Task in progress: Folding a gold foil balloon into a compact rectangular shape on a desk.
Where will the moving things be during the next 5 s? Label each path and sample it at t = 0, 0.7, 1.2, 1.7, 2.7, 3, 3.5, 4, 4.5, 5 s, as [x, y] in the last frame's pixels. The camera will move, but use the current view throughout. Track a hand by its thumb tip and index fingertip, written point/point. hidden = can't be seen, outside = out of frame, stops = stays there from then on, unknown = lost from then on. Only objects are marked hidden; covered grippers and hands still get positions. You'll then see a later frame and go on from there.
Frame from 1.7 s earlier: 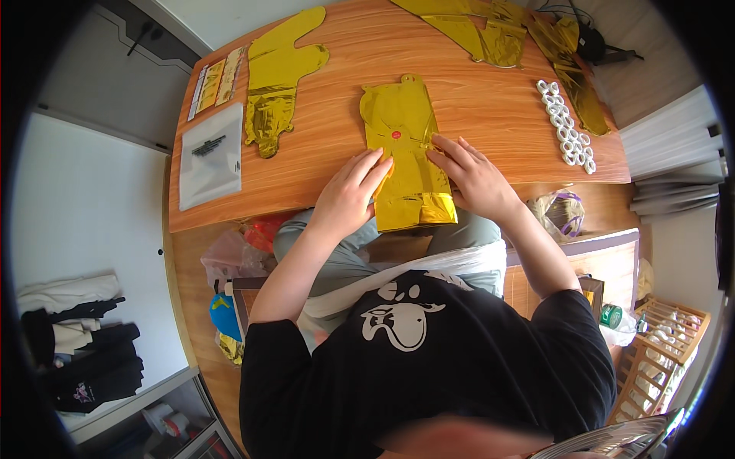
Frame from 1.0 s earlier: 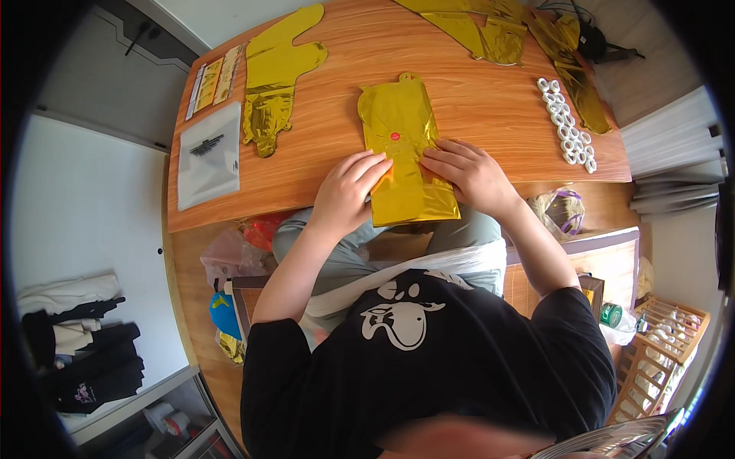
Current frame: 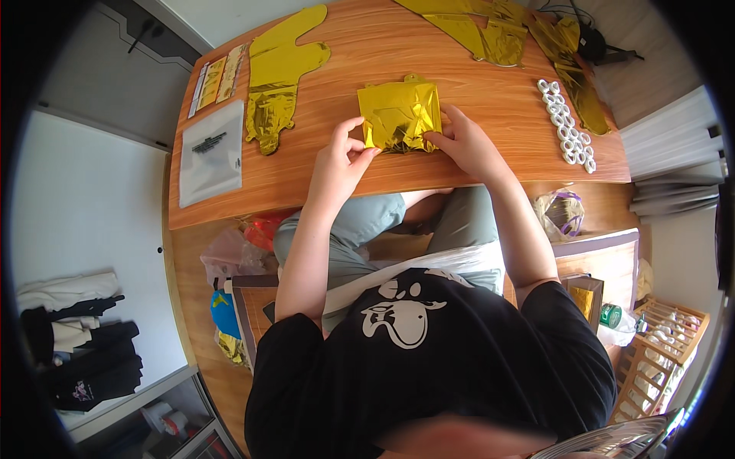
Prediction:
gold foil balloon: [400, 116] [400, 116] [403, 116] [404, 118] [406, 120] [406, 121] [402, 122] [402, 120] [402, 125] [411, 171]
left hand: [376, 150]/[361, 122] [367, 138]/[358, 128] [403, 134]/[414, 103] [409, 151]/[415, 107] [408, 154]/[413, 107] [406, 155]/[413, 107] [372, 163]/[385, 100] [371, 170]/[370, 88] [420, 180]/[409, 102] [408, 207]/[422, 169]
right hand: [429, 136]/[435, 107] [427, 133]/[439, 94] [428, 134]/[443, 98] [442, 145]/[445, 115] [423, 146]/[411, 95] [433, 155]/[412, 95] [435, 157]/[414, 94] [439, 159]/[412, 94] [440, 170]/[408, 103] [445, 185]/[434, 156]

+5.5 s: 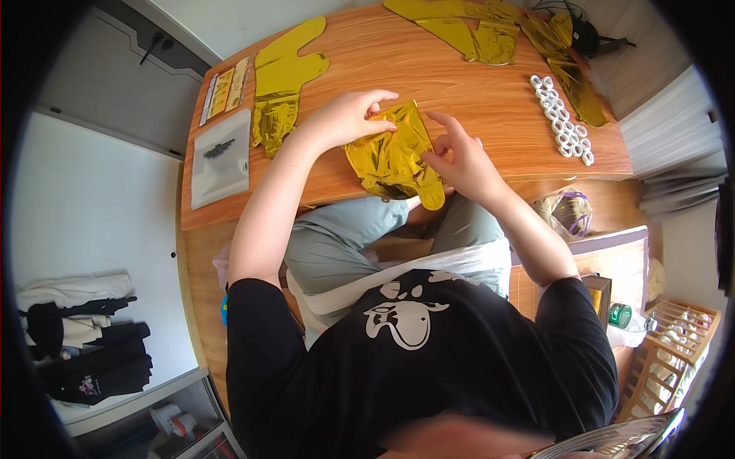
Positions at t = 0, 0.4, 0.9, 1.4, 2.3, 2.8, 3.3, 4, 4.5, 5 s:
gold foil balloon: [394, 155] [404, 156] [408, 161] [408, 159] [409, 161] [409, 159] [411, 158] [411, 163] stops
left hand: [391, 129]/[394, 100] [406, 144]/[406, 109] [410, 147]/[407, 114] [411, 145]/[406, 113] [412, 145]/[407, 114] [413, 146]/[409, 116] [410, 143]/[408, 113] [413, 149]/[422, 118] [413, 166]/[423, 116] [405, 189]/[421, 116]
right hand: [427, 159]/[428, 122] [424, 152]/[429, 114] [437, 129]/[427, 118] [429, 125]/[418, 117] [429, 127]/[416, 120] [434, 135]/[425, 129] [438, 141]/[425, 132] [443, 147]/[428, 134] [452, 164]/[436, 153] [448, 160]/[436, 153]

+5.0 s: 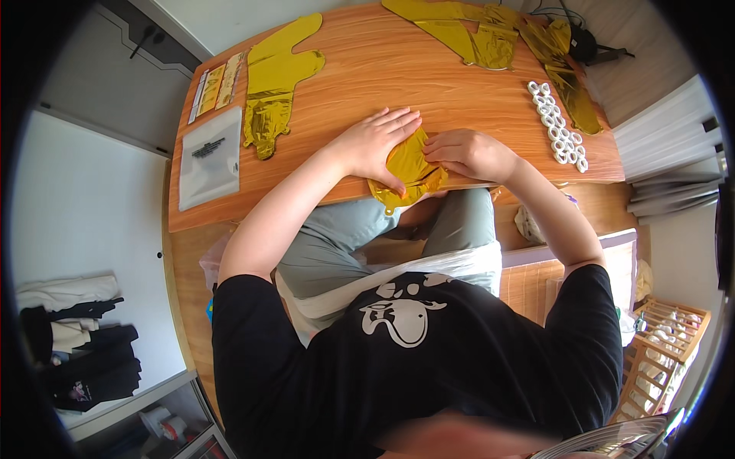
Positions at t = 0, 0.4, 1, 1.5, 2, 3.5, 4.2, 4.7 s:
gold foil balloon: [405, 168] [403, 166] [397, 165] [400, 163] [406, 158] [415, 154] stops
left hand: [401, 192]/[419, 119] [392, 186]/[420, 116] [401, 147]/[415, 105] [396, 145]/[421, 119] [395, 143]/[407, 114] [409, 147]/[422, 118] stops
right hand: [445, 165]/[433, 157] [422, 151]/[418, 144] [409, 152]/[402, 136] [422, 156]/[416, 138] [422, 155]/[417, 142] [455, 197]/[436, 165] [438, 165]/[431, 151] [429, 150]/[429, 144]

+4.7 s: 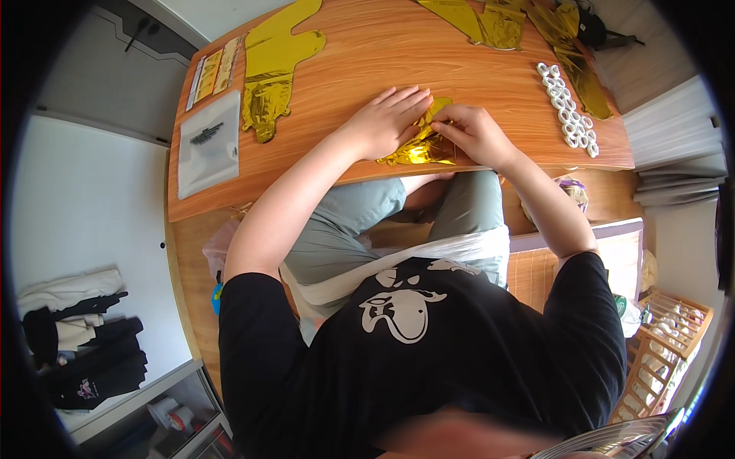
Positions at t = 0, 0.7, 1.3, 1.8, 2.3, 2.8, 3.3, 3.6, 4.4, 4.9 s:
left hand: [417, 127]/[428, 98] [383, 138]/[395, 93] [376, 154]/[391, 100] [418, 184]/[417, 136] [404, 184]/[414, 139] [415, 154]/[423, 113] [409, 152]/[422, 114] [404, 139]/[419, 113] [406, 130]/[419, 105] [393, 109]/[398, 73]
right hand: [436, 130]/[435, 124] [422, 116]/[433, 116] [421, 113]/[430, 110] [422, 114]/[426, 100] [443, 159]/[429, 132] [409, 162]/[418, 134] [436, 158]/[427, 141] [432, 151]/[423, 138] [431, 134]/[428, 124] [424, 121]/[427, 114]

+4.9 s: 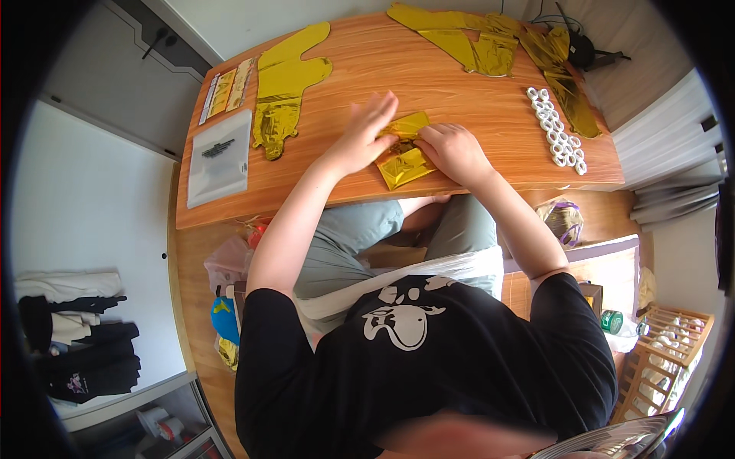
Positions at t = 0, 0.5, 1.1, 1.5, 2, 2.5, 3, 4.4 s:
left hand: [393, 134]/[398, 100] [380, 142]/[357, 119] [391, 141]/[384, 113] [390, 146]/[385, 114] [387, 150]/[359, 112] [383, 134]/[364, 110] [390, 142]/[386, 117] [374, 160]/[366, 145]
right hand: [420, 145]/[423, 138] [421, 128]/[432, 130] [420, 120]/[432, 124] [415, 139]/[420, 135] [421, 131]/[432, 137] [424, 123]/[435, 130] [420, 136]/[423, 131] [412, 157]/[410, 145]

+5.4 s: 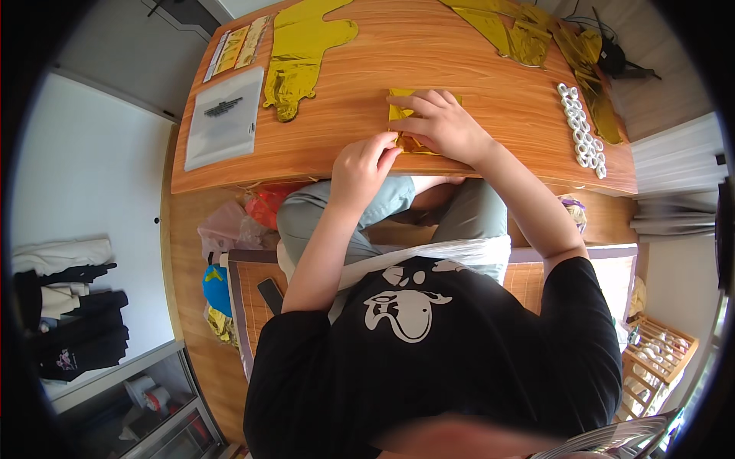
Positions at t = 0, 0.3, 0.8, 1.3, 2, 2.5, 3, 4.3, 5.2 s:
gold foil balloon: [424, 120] [424, 120] [423, 120] [422, 121] [424, 121] [423, 122] [424, 121] [445, 149] [493, 97]
printed cardboard insert card: [240, 46] [240, 46] [240, 46] [240, 46] [240, 46] [240, 46] [240, 46] [246, 42] [279, 14]
left hand: [395, 152]/[390, 133] [390, 162]/[386, 146] [393, 170]/[389, 153] [395, 163]/[389, 148] [415, 131]/[427, 99] [417, 140]/[427, 108] [416, 139]/[425, 106] [258, 44]/[252, 45] [242, 61]/[231, 43]
right hand: [414, 131]/[400, 121] [418, 140]/[399, 134] [418, 139]/[402, 135] [414, 131]/[414, 127] [427, 148]/[422, 133] [484, 119]/[474, 115] [428, 166]/[428, 131] [462, 184]/[453, 167] [519, 117]/[505, 106]

